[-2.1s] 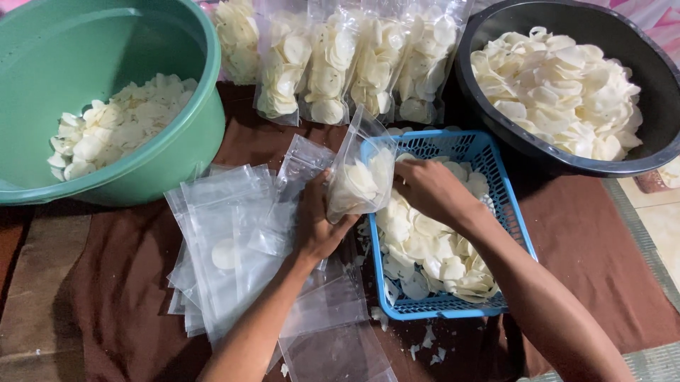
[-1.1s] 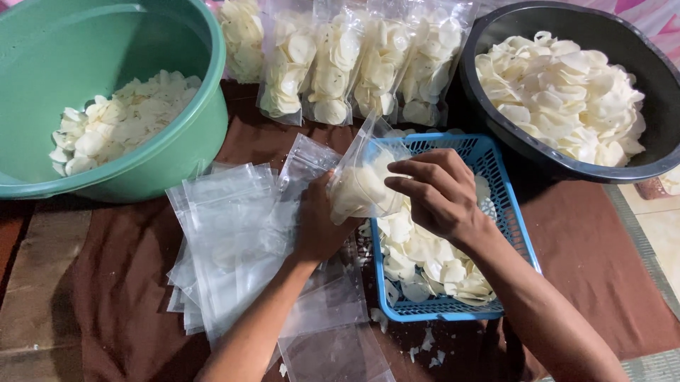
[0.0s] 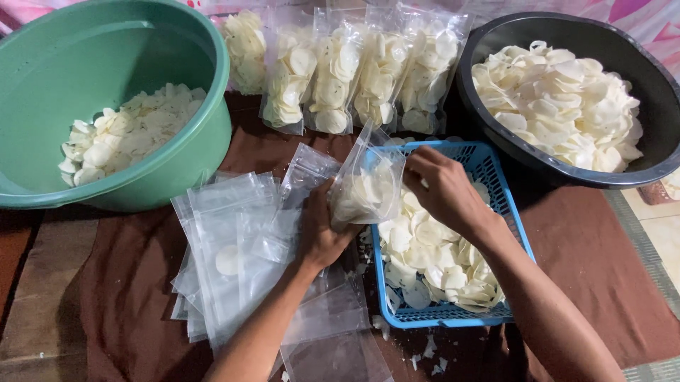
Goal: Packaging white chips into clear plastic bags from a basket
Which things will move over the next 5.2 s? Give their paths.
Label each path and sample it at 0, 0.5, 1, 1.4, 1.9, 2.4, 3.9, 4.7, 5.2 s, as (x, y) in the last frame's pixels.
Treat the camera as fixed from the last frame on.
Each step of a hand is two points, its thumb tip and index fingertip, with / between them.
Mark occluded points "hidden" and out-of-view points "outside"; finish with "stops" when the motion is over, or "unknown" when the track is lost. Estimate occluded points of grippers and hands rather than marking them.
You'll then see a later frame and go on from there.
clear plastic bag partly filled with chips: (367, 186) (365, 187) (367, 185) (367, 185) (363, 187) (354, 192) (350, 170) (358, 175) (359, 175)
right hand: (404, 178)/(406, 177) (396, 169)/(396, 171) (394, 199)/(403, 191) (405, 177)/(408, 173) (401, 169)/(380, 176) (418, 147)/(408, 144) (440, 140)/(445, 133) (439, 239)/(444, 198) (414, 162)/(397, 131)

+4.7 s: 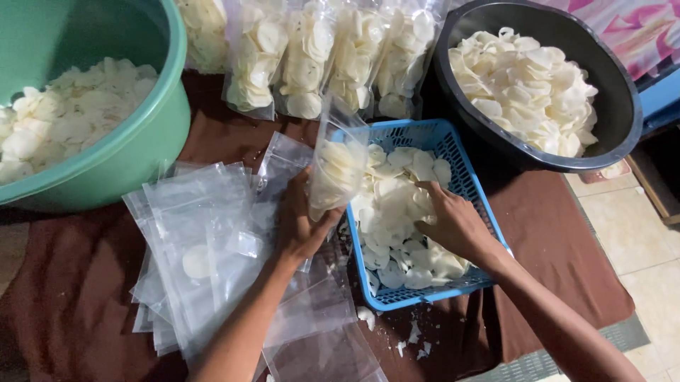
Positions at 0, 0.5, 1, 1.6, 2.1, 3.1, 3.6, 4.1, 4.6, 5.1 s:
clear plastic bag partly filled with chips: (338, 164) (339, 164) (335, 166) (337, 167) (334, 173) (338, 178) (340, 178) (334, 167) stops
white chip: hidden hidden hidden (393, 106) (358, 146) hidden hidden hidden hidden hidden
right hand: (418, 226)/(421, 185) (397, 150)/(379, 117) (365, 183)/(361, 170) (412, 110)/(403, 105) (378, 155)/(370, 156) (349, 161)/(351, 161) (361, 169)/(368, 178) (414, 190)/(431, 160) (382, 171)/(383, 154) (377, 169)/(375, 169)

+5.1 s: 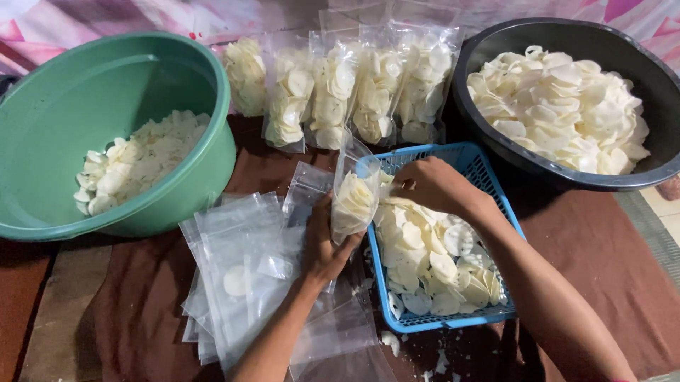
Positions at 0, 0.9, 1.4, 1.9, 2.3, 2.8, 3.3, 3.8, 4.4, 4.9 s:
clear plastic bag partly filled with chips: (355, 193) (358, 201) (357, 193) (345, 205) (357, 205) (361, 204) (359, 208) (354, 194) (358, 197) (359, 197)
white chip: hidden hidden hidden hidden hidden hidden hidden hidden (403, 165) (372, 166)
right hand: (398, 192)/(397, 192) (360, 172)/(375, 184) (396, 125)/(390, 124) (394, 188)/(394, 187) (399, 182)/(399, 179) (415, 150)/(410, 136) (371, 181)/(376, 179) (400, 160)/(409, 160) (416, 165)/(412, 162) (387, 165)/(399, 163)

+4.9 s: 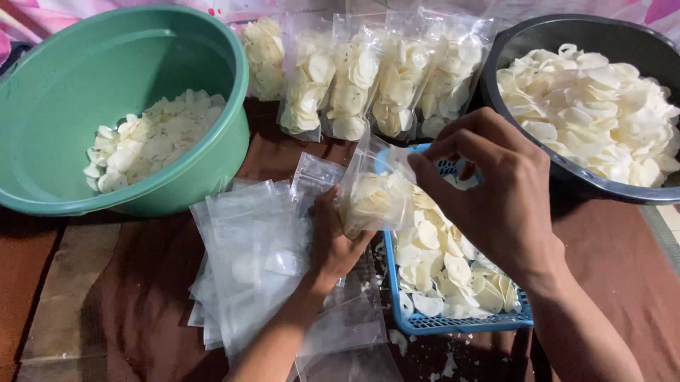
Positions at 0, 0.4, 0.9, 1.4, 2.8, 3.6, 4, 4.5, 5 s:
clear plastic bag partly filled with chips: (376, 191) (378, 196) (370, 186) (363, 190) (352, 182) (355, 183) (369, 191) (371, 191) (382, 193)
white chip: hidden hidden hidden hidden (429, 177) (422, 179) (419, 143) (403, 153) hidden
left hand: (378, 223)/(341, 186) (383, 222)/(347, 186) (380, 221)/(337, 183) (390, 220)/(341, 181) (386, 233)/(362, 204) (381, 223)/(351, 189) (379, 224)/(343, 184) stops
right hand: (416, 161)/(430, 160) (411, 187)/(420, 185) (394, 217)/(387, 111) (360, 243)/(366, 131) (420, 188)/(424, 175) (427, 178)/(431, 181) (425, 143)/(424, 128) (422, 162)/(434, 148) (394, 166)/(406, 160)

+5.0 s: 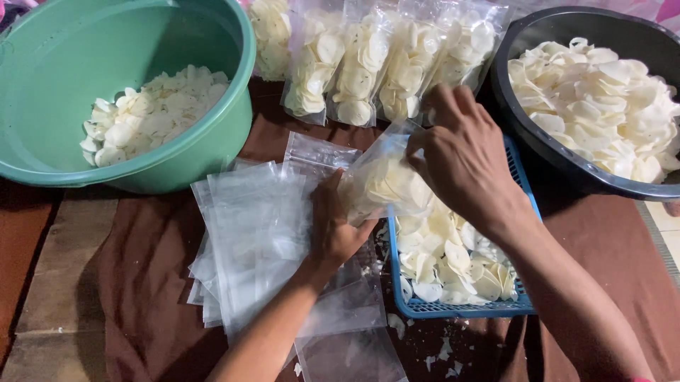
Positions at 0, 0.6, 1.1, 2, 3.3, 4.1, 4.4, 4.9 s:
clear plastic bag partly filled with chips: (387, 180) (375, 171) (372, 173) (371, 179) (376, 176) (381, 181) stops
right hand: (402, 154)/(414, 148) (409, 189)/(414, 167) (426, 138)/(428, 125) (378, 150)/(372, 153) (405, 202)/(402, 169) (423, 144)/(422, 125) (416, 138)/(426, 129) (392, 142)/(398, 148)

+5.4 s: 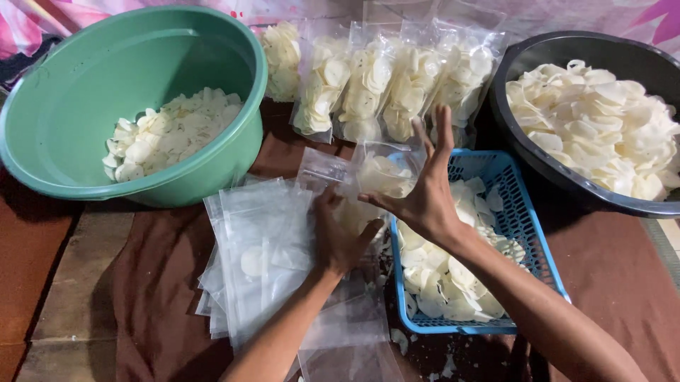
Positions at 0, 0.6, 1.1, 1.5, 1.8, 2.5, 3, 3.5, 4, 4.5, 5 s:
clear plastic bag partly filled with chips: (380, 186) (369, 193) (378, 193) (363, 188) (350, 193) (375, 190) (381, 199) (383, 201) (368, 189) (369, 183) (378, 185)
white chip: hidden hidden hidden hidden hidden (425, 179) (420, 164) (397, 181) (369, 187) stops
left hand: (382, 223)/(334, 182) (390, 219)/(345, 197) (385, 235)/(361, 210) (378, 221)/(357, 204) (387, 225)/(354, 198) stops
right hand: (360, 198)/(450, 109) (362, 227)/(357, 166) (388, 248)/(372, 160) (433, 211)/(389, 135) (415, 161)/(423, 136) (425, 195)/(423, 168) (415, 177)/(419, 148) (414, 178)/(413, 175) (449, 146)/(422, 145) (426, 199)/(429, 195) (440, 147)/(441, 144)

